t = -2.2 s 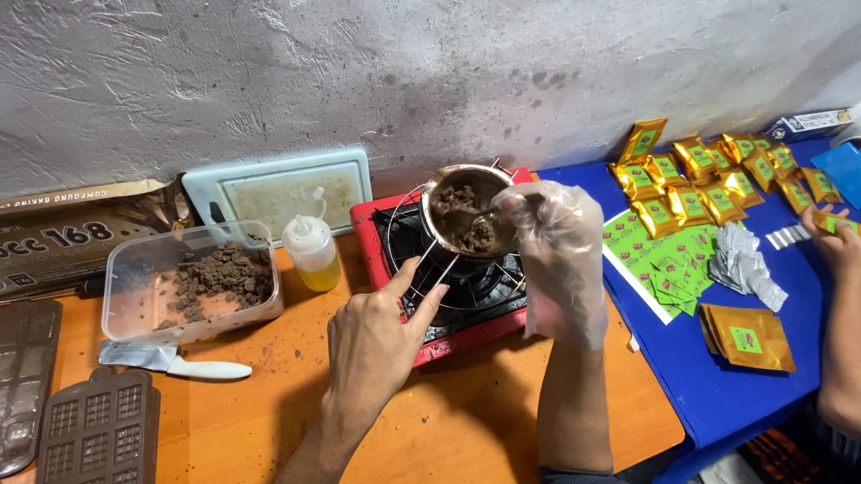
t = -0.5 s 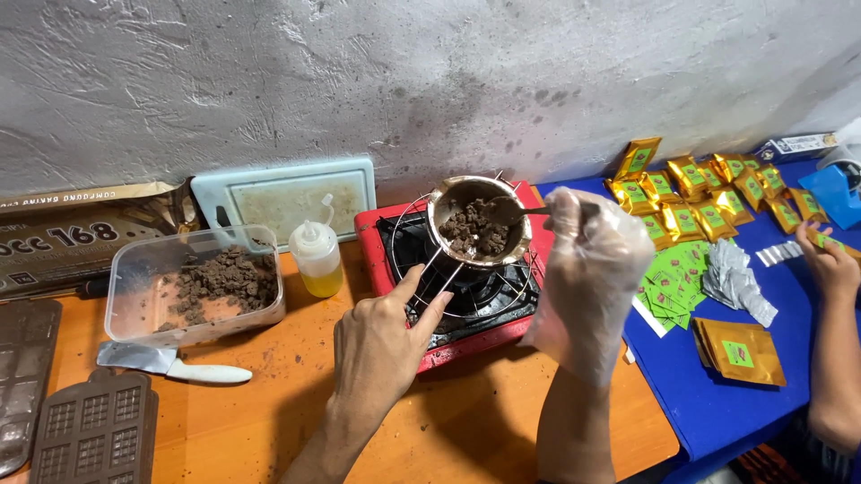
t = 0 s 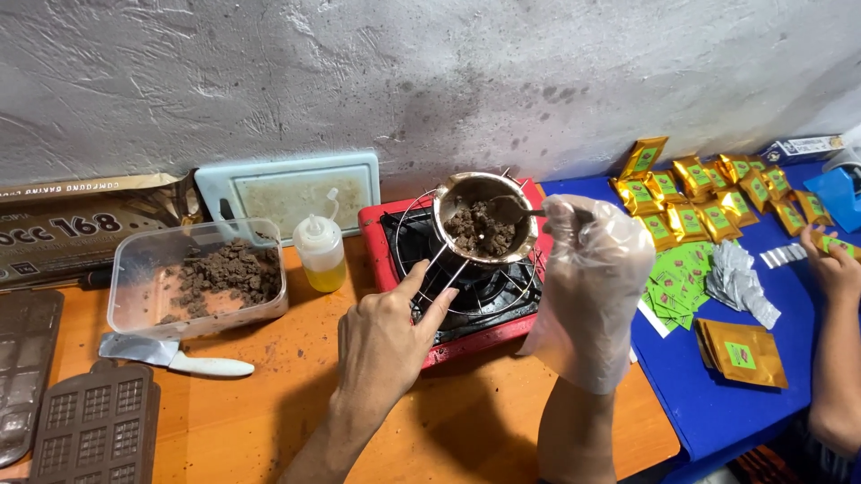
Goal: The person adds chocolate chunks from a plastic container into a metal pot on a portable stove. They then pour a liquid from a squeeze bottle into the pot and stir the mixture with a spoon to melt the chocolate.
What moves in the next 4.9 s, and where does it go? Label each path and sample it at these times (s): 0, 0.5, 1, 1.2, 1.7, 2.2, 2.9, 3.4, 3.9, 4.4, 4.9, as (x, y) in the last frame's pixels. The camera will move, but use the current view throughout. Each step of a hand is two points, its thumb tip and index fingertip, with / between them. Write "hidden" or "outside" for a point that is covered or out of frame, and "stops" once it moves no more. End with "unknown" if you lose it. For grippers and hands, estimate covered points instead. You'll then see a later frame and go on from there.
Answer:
metal spoon: (530, 212) (497, 221) (541, 217) (533, 216) (520, 206) (530, 215) (522, 198) (523, 209) (532, 232) (532, 217) (505, 192)
small metal pot with wire handle: (484, 219) (482, 218) (485, 219) (484, 219) (485, 218) (484, 217) (484, 218) (485, 217) (483, 219) (483, 216) (458, 225)
right hand: (555, 199)/(552, 217) (520, 217)/(501, 225) (589, 204)/(571, 214) (552, 199)/(530, 213) (542, 188)/(531, 196) (566, 188)/(546, 202) (542, 182)/(535, 195) (541, 198)/(533, 211) (574, 202)/(553, 218) (569, 188)/(556, 201) (532, 153)/(534, 160)

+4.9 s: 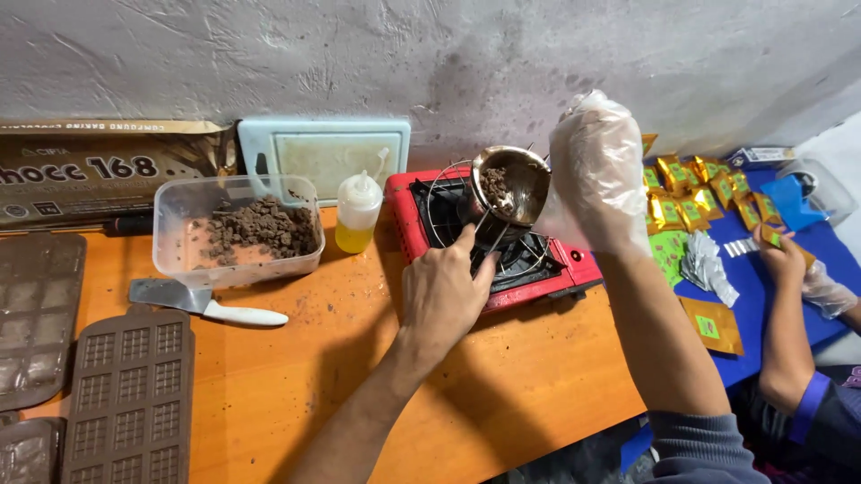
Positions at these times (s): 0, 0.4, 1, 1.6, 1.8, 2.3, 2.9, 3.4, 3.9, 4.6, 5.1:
metal spoon: (543, 164) (524, 160) (570, 187) (566, 176) (563, 174) (574, 173) (573, 180) (571, 197) (560, 204) (559, 174) (572, 183)
small metal pot with wire handle: (510, 187) (508, 187) (535, 189) stops
right hand: (574, 129)/(572, 136) (535, 100)/(527, 130) (606, 174)/(589, 183) (575, 155)/(565, 168) (581, 153)/(571, 172) (621, 152)/(601, 164) (597, 159)/(571, 177) (584, 180)/(569, 195) (566, 191)/(557, 198) (577, 160)/(557, 174) (598, 160)/(577, 175)

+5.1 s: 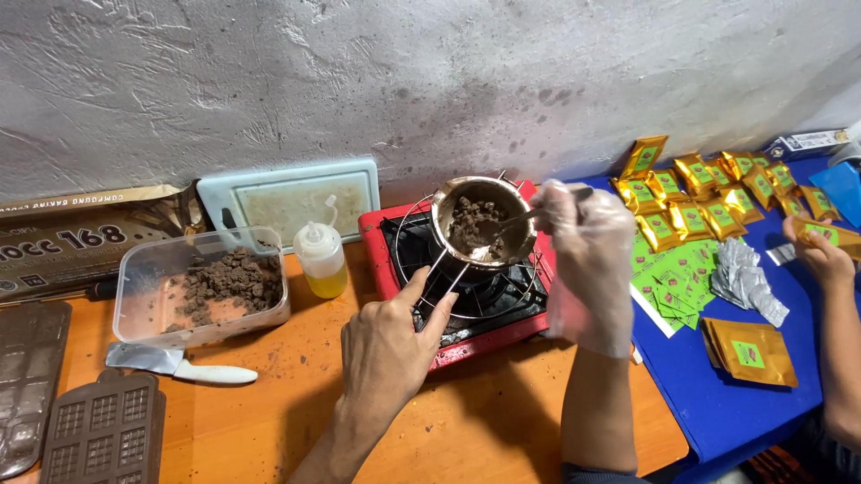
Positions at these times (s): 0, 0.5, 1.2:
right hand: (551, 187)/(533, 204) (576, 179)/(556, 196) (552, 195)/(547, 214)

